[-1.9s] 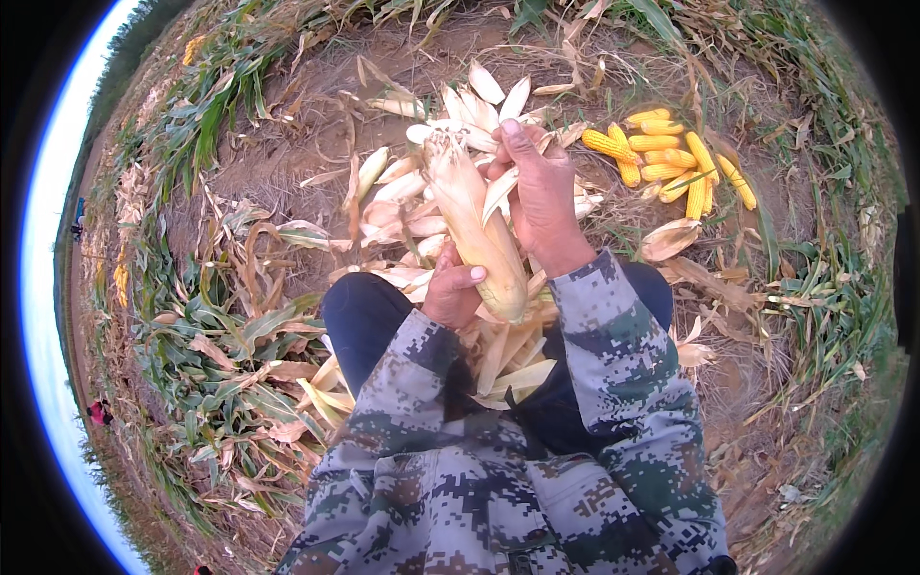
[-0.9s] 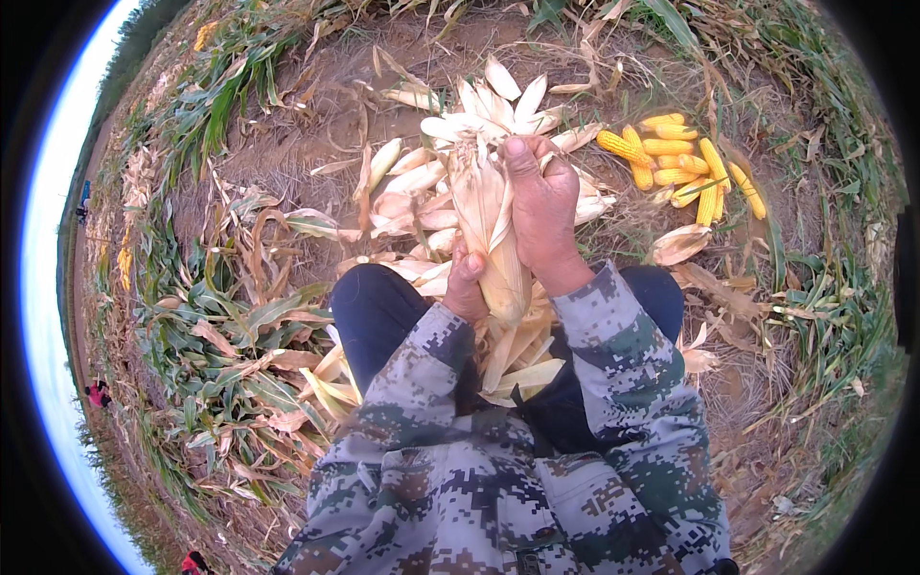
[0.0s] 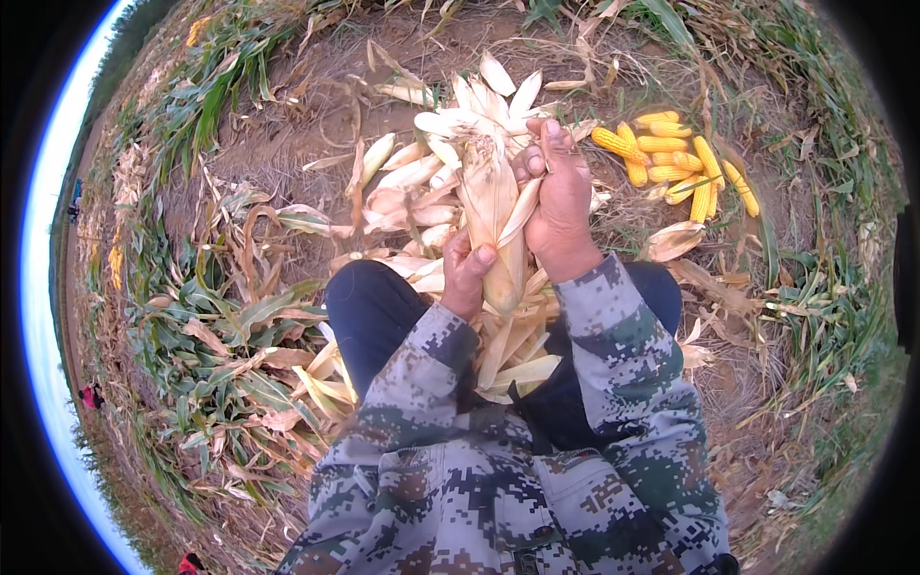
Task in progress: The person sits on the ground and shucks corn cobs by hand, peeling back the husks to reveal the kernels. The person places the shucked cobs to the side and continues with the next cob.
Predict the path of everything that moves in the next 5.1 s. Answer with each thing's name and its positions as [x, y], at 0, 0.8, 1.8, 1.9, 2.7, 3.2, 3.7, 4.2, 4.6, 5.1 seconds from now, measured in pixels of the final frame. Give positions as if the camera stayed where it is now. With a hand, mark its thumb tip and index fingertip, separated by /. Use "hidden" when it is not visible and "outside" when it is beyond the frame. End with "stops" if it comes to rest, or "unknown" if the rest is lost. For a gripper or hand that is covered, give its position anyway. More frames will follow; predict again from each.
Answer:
ear of corn: [493, 224] [492, 230] [408, 226] [414, 230] [494, 248] [489, 247] [501, 236] [555, 197] [528, 224] [511, 247]
left hand: [486, 248]/[505, 217] [462, 135]/[477, 145] [345, 160]/[400, 163] [355, 164]/[412, 169] [477, 185]/[462, 167] [462, 192]/[457, 189] [419, 177]/[447, 188] [390, 297]/[408, 319] [401, 275]/[394, 249] [496, 189]/[481, 184]
right hand: [553, 120]/[535, 127] [532, 114]/[516, 130] [491, 256]/[478, 246] [488, 239]/[482, 225] [494, 176]/[479, 178] [483, 196]/[482, 186] [548, 159]/[499, 160] [633, 147]/[588, 128] [590, 153]/[533, 144] [544, 175]/[508, 172]

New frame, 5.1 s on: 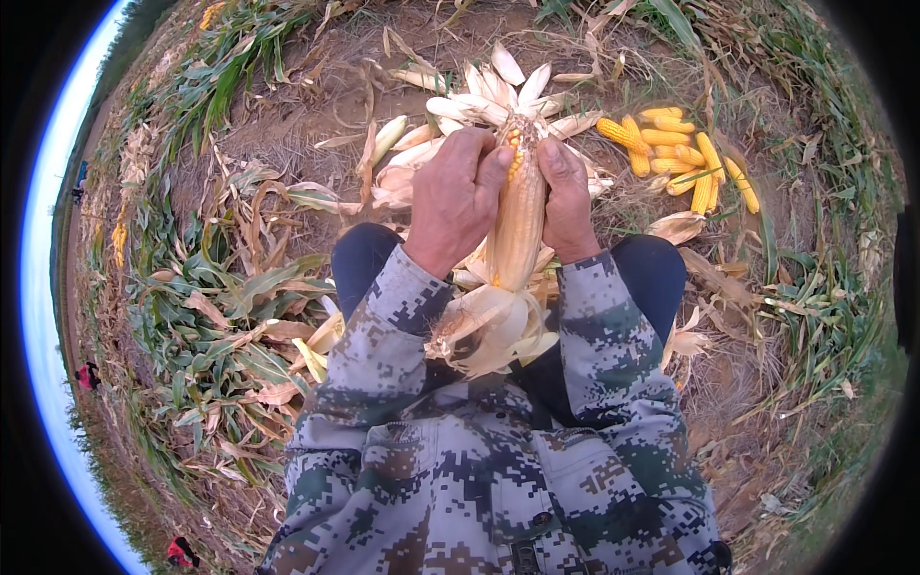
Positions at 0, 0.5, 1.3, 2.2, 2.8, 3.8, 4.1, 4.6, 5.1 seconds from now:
ear of corn: [517, 207] [511, 212] [511, 214] [517, 197] [553, 161] [588, 171] [557, 182] [521, 211] [522, 210]
left hand: [506, 150]/[492, 147] [463, 145]/[473, 159] [479, 163]/[478, 162] [460, 153]/[473, 136] [467, 141]/[480, 138] [413, 304]/[417, 306] [387, 260]/[373, 236] [507, 158]/[503, 138] [497, 174]/[498, 165]
right hand: [550, 142]/[517, 140] [546, 140]/[510, 143] [539, 145]/[505, 150] [563, 143]/[514, 135] [523, 145]/[530, 116] [640, 121]/[616, 109] [597, 133]/[568, 116] [542, 158]/[510, 139] [558, 146]/[515, 138]

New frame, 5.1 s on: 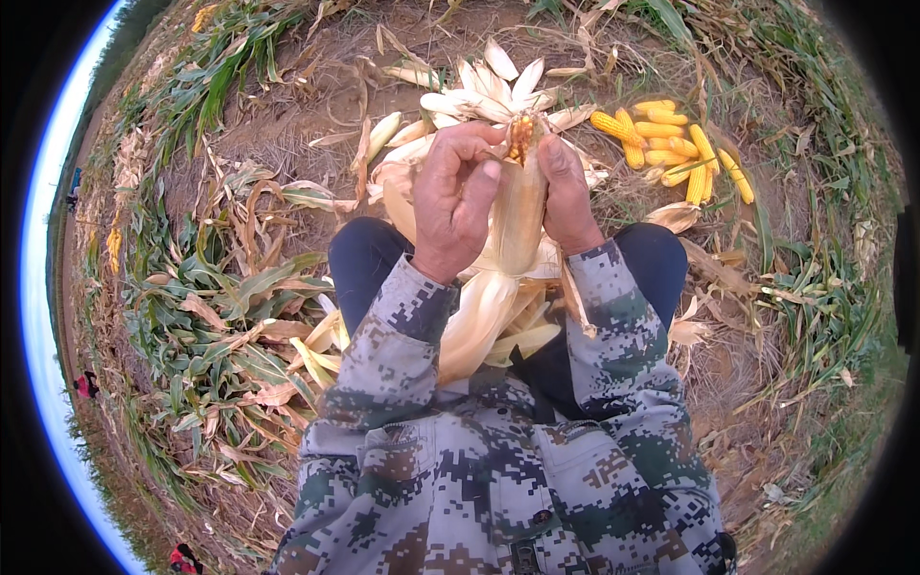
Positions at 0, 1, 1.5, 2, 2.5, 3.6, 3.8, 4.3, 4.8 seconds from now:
ear of corn: [520, 198] [547, 182] [515, 214] [513, 217] [508, 212] [538, 191] [514, 206] [491, 208] [488, 211]
left hand: [495, 162]/[496, 153] [440, 325]/[439, 289] [501, 166]/[495, 155] [473, 165]/[477, 168] [450, 174]/[454, 173] [356, 228]/[355, 217] [476, 207]/[451, 170] [503, 205]/[487, 174] [508, 209]/[488, 180]
right hand: [554, 135]/[512, 128] [605, 115]/[541, 112] [544, 143]/[493, 155] [539, 152]/[493, 156] [539, 164]/[488, 164] [597, 122]/[537, 114] [561, 134]/[503, 135] [515, 146]/[500, 151] [512, 149]/[503, 156]

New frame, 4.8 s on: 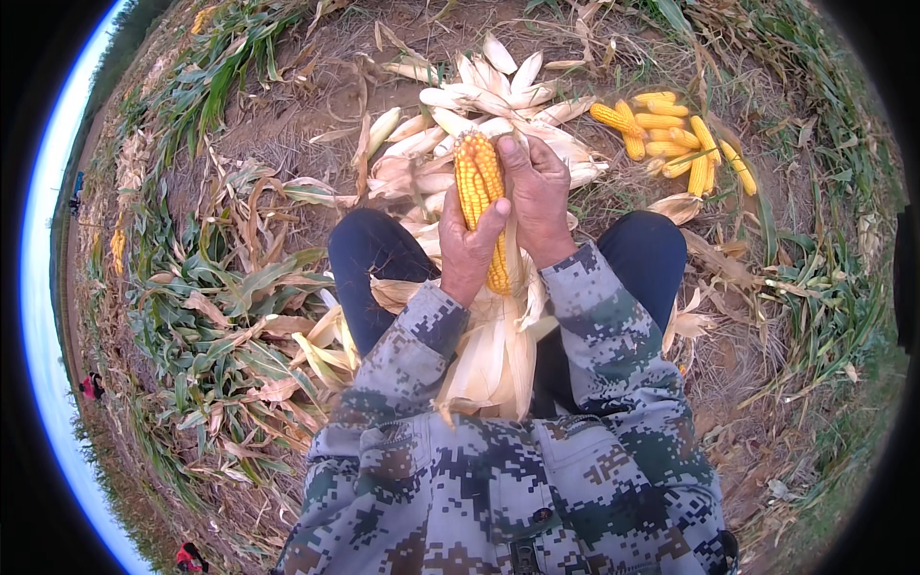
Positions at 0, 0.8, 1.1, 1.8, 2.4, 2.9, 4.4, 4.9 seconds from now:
ear of corn: [483, 201] [371, 185] [402, 200] [383, 203] [428, 202] [387, 208] [471, 258] [386, 240]
bunch of pale corn husks: hidden [435, 294] [454, 304] [456, 309] [462, 307] [491, 218] [699, 349] [699, 349]
thin strip of corn husk: hidden hidden hidden hidden hidden hidden [491, 229] [465, 319]
left hand: [503, 199]/[483, 171] [318, 166]/[360, 144] [365, 184]/[396, 158] [356, 216]/[376, 158] [413, 160]/[388, 155] [374, 162]/[364, 154] [420, 217]/[452, 179] [317, 203]/[335, 193]
right hand: [505, 139]/[498, 146] [496, 302]/[445, 308] [521, 172]/[448, 159] [430, 285]/[424, 230] [437, 274]/[437, 246] [508, 158]/[511, 145] [478, 260]/[478, 249] [490, 330]/[488, 324]

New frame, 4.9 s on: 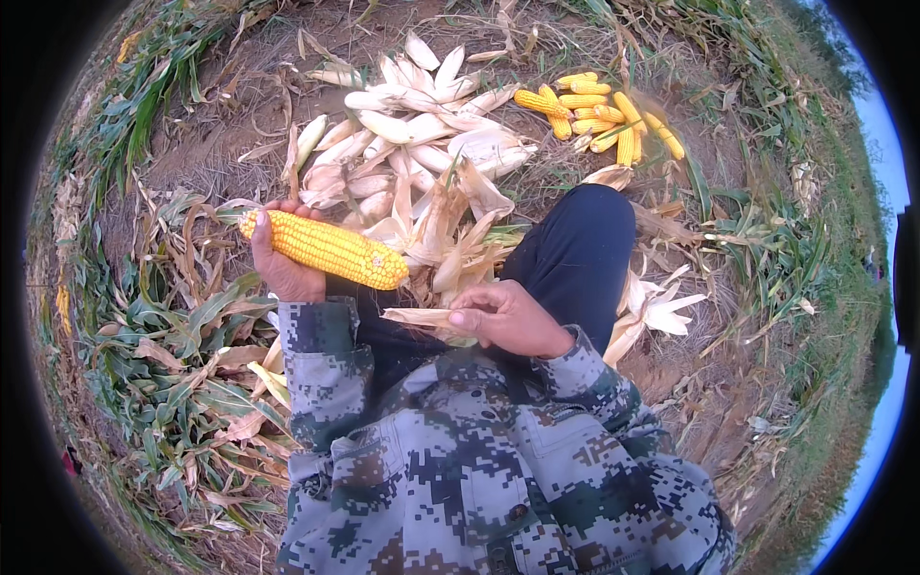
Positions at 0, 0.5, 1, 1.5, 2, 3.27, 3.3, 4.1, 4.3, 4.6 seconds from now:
ear of corn: [328, 249] [382, 275] [548, 116] [573, 99] stops
ear of corn: hidden hidden hidden hidden hidden hidden hidden [382, 144] [363, 136] [371, 142]
thin strip of corn husk: [420, 316] [448, 306] [475, 295] stops
left hand: [259, 216]/[275, 204] [305, 204]/[332, 205] [263, 230]/[289, 228] [302, 219]/[329, 220] [400, 201]/[400, 215] [372, 217]/[363, 214] [371, 221]/[362, 216] [397, 146]/[382, 140] [335, 142]/[326, 126] [329, 187]/[325, 158]
right hand: [453, 319]/[449, 313] [411, 317]/[405, 278] [566, 102]/[547, 107] [517, 114]/[506, 119] [525, 70]/[510, 70] [529, 194]/[515, 160] [530, 195]/[515, 160] [495, 180]/[487, 153] [471, 167]/[480, 146] [445, 99]/[429, 111]

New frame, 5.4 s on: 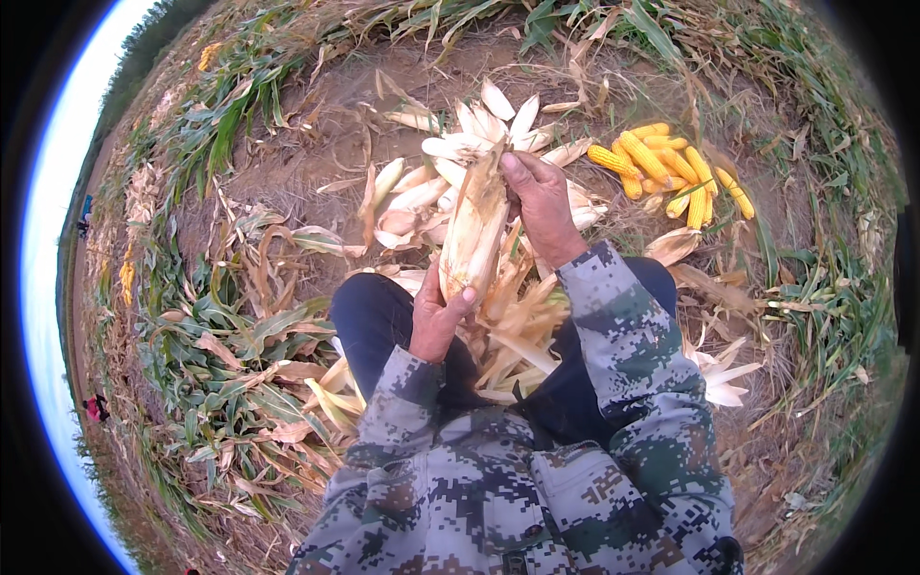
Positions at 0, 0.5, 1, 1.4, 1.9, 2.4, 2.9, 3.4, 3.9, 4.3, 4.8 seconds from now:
ear of corn: [476, 224] [505, 212] [477, 233] [337, 198] [393, 221] [412, 219] [440, 305] [410, 279] [433, 308] [448, 316] [462, 313]
bunch of pale corn husks: hidden hidden hidden [415, 249] [480, 315] [481, 323] [473, 318] [452, 305] [482, 230] [736, 204] [686, 280]
left hand: [473, 288]/[455, 248] [525, 270]/[508, 240] [444, 192]/[447, 182] [288, 164]/[313, 159] [348, 183]/[357, 173] [350, 170]/[383, 156] [451, 217]/[469, 234] [366, 214]/[402, 216] [381, 250]/[441, 245] [404, 259]/[455, 267] [435, 256]/[475, 246]
right hand: [506, 155]/[488, 169] [538, 139]/[519, 151] [497, 156]/[479, 175] [439, 280]/[455, 296] [443, 243]/[451, 222] [420, 297]/[422, 276] [443, 347]/[428, 340] [451, 354]/[461, 333] [465, 227]/[465, 240] [798, 216]/[788, 170] [484, 258]/[474, 225]

